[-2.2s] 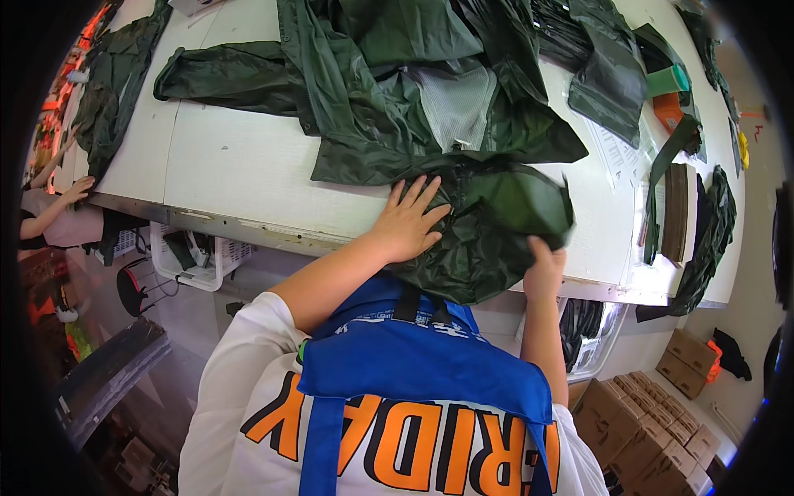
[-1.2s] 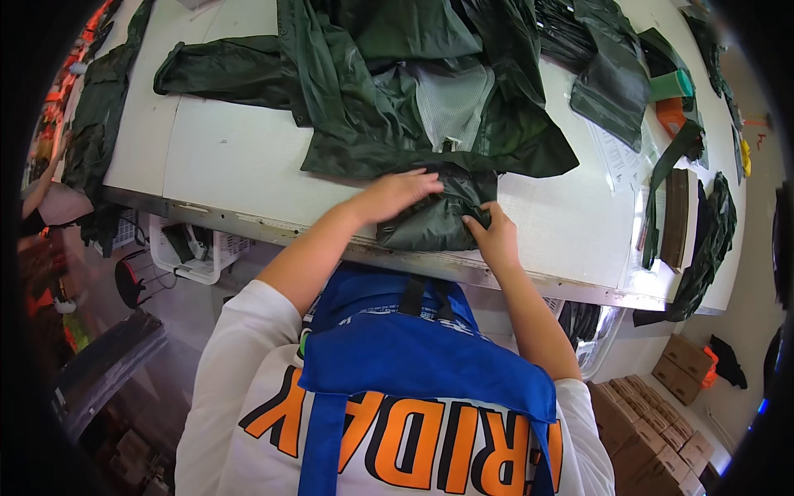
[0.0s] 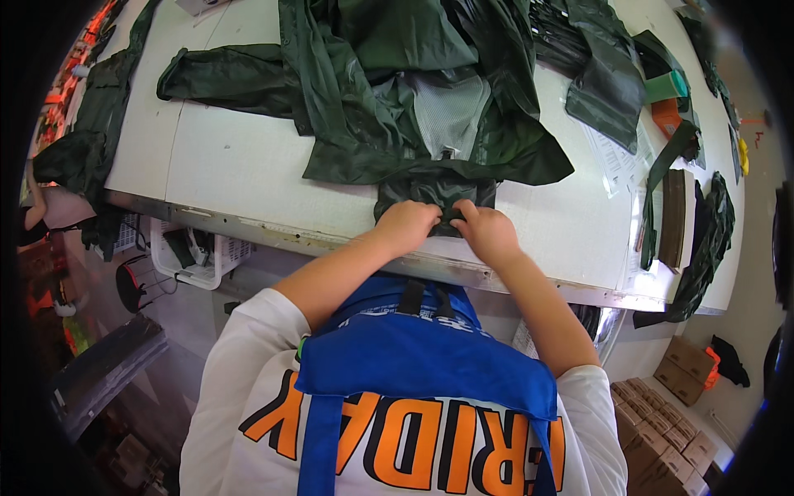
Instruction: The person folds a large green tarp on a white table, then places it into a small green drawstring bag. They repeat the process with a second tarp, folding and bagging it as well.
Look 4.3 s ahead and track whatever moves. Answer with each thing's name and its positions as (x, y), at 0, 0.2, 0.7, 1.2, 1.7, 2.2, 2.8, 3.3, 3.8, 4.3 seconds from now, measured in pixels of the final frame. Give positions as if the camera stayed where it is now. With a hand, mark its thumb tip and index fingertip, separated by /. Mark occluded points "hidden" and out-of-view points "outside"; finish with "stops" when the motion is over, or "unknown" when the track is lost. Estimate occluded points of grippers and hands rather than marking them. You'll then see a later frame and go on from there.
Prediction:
dark green rain jacket: (403, 99) (405, 97) (406, 83) (405, 74) (409, 81) (409, 77) (396, 93) (393, 105) (394, 112) (399, 113)
left hand: (434, 224)/(434, 216) (434, 218)/(434, 207) (435, 199)/(440, 193) (437, 213)/(440, 195) (445, 191)/(444, 174) (411, 176)/(424, 158) (386, 196)/(394, 179) (463, 229)/(473, 210) (457, 236)/(457, 225) (459, 245)/(455, 239)
right hand: (458, 236)/(463, 216) (447, 241)/(450, 219) (465, 189)/(469, 166) (475, 166)/(481, 158) (476, 205)/(478, 183) (491, 185)/(489, 169) (465, 214)/(468, 200) (467, 225)/(469, 212) (477, 239)/(477, 230) (469, 252)/(472, 247)

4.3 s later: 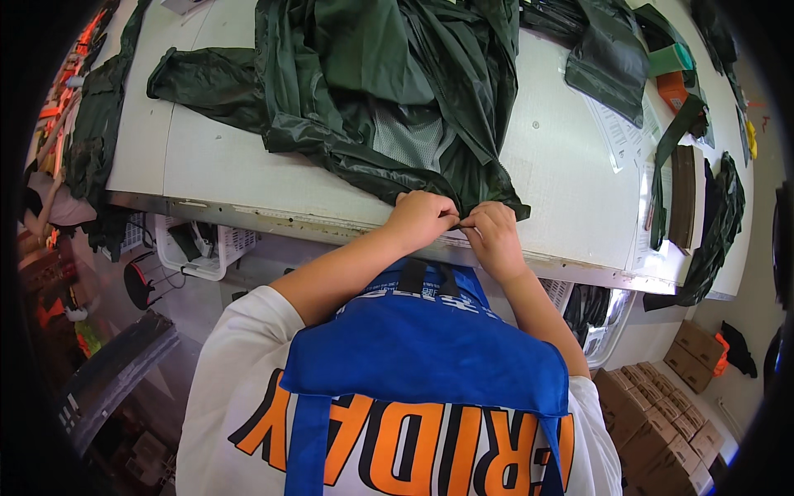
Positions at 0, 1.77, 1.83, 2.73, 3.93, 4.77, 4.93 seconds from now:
dark green rain jacket: (385, 89) (363, 88) (361, 91) (370, 100) (359, 85) (356, 81) (353, 90)
small metal thread snips: hidden (441, 157) (441, 160) (424, 161) (511, 147) (443, 90) (458, 107)
left hand: (455, 222)/(451, 217) (345, 127)/(368, 113) (344, 123)/(368, 111) (358, 124)/(374, 119) (255, 142)/(241, 120) (269, 157)/(292, 127) (278, 178)/(300, 170)
right hand: (465, 229)/(468, 223) (446, 173)/(447, 139) (442, 177)/(441, 141) (441, 167)/(434, 141) (531, 157)/(519, 149) (436, 106)/(407, 95) (444, 123)/(415, 110)

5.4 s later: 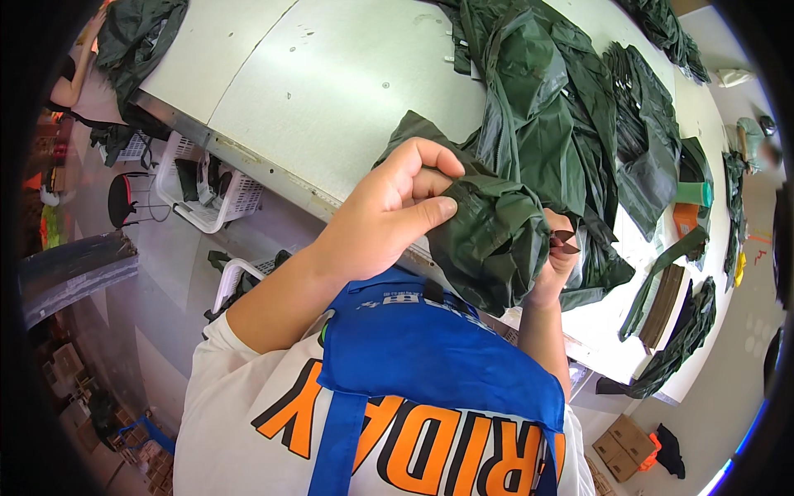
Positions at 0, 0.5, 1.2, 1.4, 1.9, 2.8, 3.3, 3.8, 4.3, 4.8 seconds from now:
dark green rain jacket: (521, 155) (535, 173) (503, 164) (516, 172) (493, 168) (510, 151) (508, 160) (472, 173) (470, 183) (533, 169)
small metal thread snips: (562, 242) (459, 284) (578, 190) (571, 159) (552, 99) (615, 154) (565, 148) (540, 137) (522, 130) (667, 165)
left hand: (450, 207)/(461, 171) (343, 152)/(349, 141) (428, 136)/(412, 104) (418, 192)/(408, 182) (443, 120)/(432, 116) (495, 170)/(507, 160) (463, 114)/(465, 98) (349, 96)/(361, 87) (461, 143)/(448, 130) (526, 118)/(535, 109)
right hand: (525, 231)/(527, 225) (428, 260)/(432, 255) (559, 203)/(558, 194) (577, 260)/(575, 255) (550, 108)/(545, 116) (601, 160)/(599, 157) (548, 162)/(547, 163) (562, 231)/(573, 225) (518, 132)/(523, 126) (652, 174)/(650, 169)

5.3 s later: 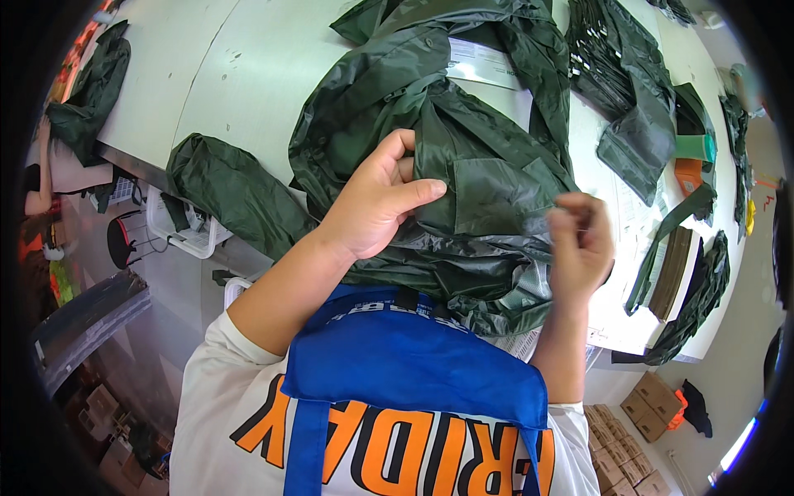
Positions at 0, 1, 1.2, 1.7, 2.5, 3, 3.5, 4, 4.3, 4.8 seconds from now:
dark green rain jacket: (434, 174) (419, 160) (420, 151) (427, 150) (425, 156) (424, 154) (422, 154) (433, 169) (430, 178) (431, 184)
small metal thread snips: (615, 147) (479, 205) (480, 204) (498, 148) (471, 192) (493, 194) (522, 170) (501, 259) (507, 259) (547, 264)
left hand: (441, 187)/(434, 141) (436, 200)/(431, 197) (439, 202)/(434, 199) (435, 214)/(428, 200) (443, 204)/(444, 192) (443, 200)/(444, 189) (441, 205)/(443, 189) (432, 201)/(430, 197) (419, 214)/(419, 216) (379, 224)/(375, 229)
right hand: (556, 211)/(564, 197) (481, 221)/(496, 195) (480, 218)/(493, 195) (485, 157)/(481, 153) (469, 209)/(480, 180) (483, 214)/(498, 178) (491, 187)/(507, 158) (513, 246)/(518, 239) (516, 246)/(512, 228) (541, 248)/(536, 240)

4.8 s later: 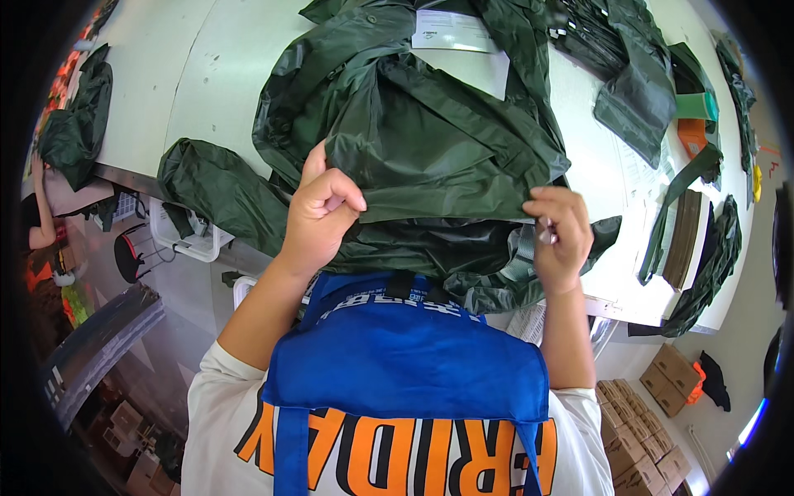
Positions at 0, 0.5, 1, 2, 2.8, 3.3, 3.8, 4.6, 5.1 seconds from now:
dark green rain jacket: (409, 155) (416, 148) (410, 153) (404, 141) (454, 192) (448, 207) (429, 160) (428, 177) (422, 179)
small metal thread snips: (546, 231) (536, 256) (566, 150) hidden hidden (592, 229) (590, 243) (571, 277) (552, 258)
left hand: (362, 203)/(355, 207) (415, 253)/(450, 211) (466, 215)/(489, 205) (417, 220)/(431, 216) (469, 171)/(479, 104) (426, 208)/(423, 173) (467, 211)/(478, 206) (492, 248)/(493, 224) (477, 238)/(481, 212)
right hand: (538, 213)/(530, 204) (513, 233)/(510, 222) (567, 163)/(555, 145) (528, 174)/(529, 147) (477, 260)/(468, 237) (572, 240)/(556, 218) (548, 234)/(549, 198) (510, 248)/(531, 243) (532, 273)/(570, 247)

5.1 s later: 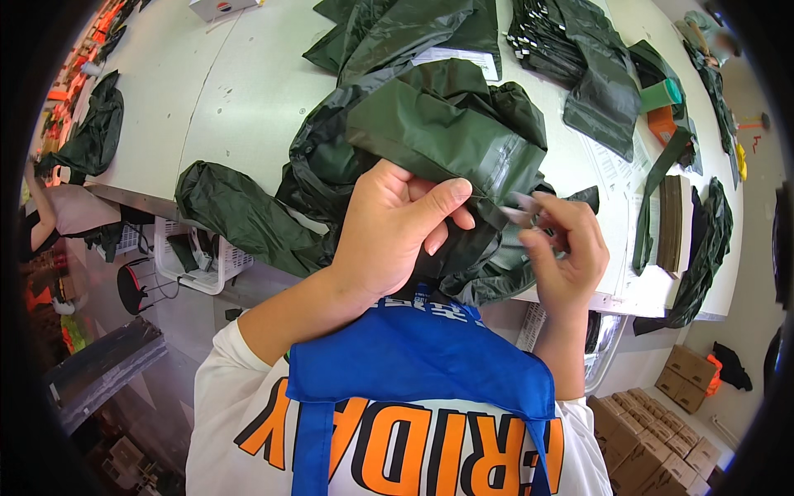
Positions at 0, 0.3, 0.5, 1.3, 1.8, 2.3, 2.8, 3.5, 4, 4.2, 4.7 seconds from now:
dark green rain jacket: (416, 149) (416, 150) (415, 150) (403, 172) (406, 168) (398, 174) (408, 141) (371, 171) (335, 155) (319, 143) (334, 135)
small metal thread snips: (527, 212) (512, 212) (520, 209) (552, 149) (511, 196) (512, 152) hidden hidden (598, 130) (555, 112) (450, 86)
left hand: (460, 185)/(461, 172) (467, 189)/(463, 179) (463, 190)/(461, 177) (463, 264)/(488, 260) (385, 200)/(408, 186) (359, 79)/(331, 28) (210, 157)/(205, 147) (195, 103)/(205, 92) (201, 195)/(165, 175) (236, 100)/(216, 81) (260, 62)/(265, 60)
right hand: (515, 230)/(540, 199) (494, 231)/(529, 200) (500, 228)/(529, 203) (499, 168)/(505, 157) (495, 190)/(495, 184) (505, 166)/(493, 159) (687, 185)/(687, 178) (464, 148)/(459, 140) (592, 125)/(596, 123) (511, 92)/(514, 94) (438, 89)/(465, 67)

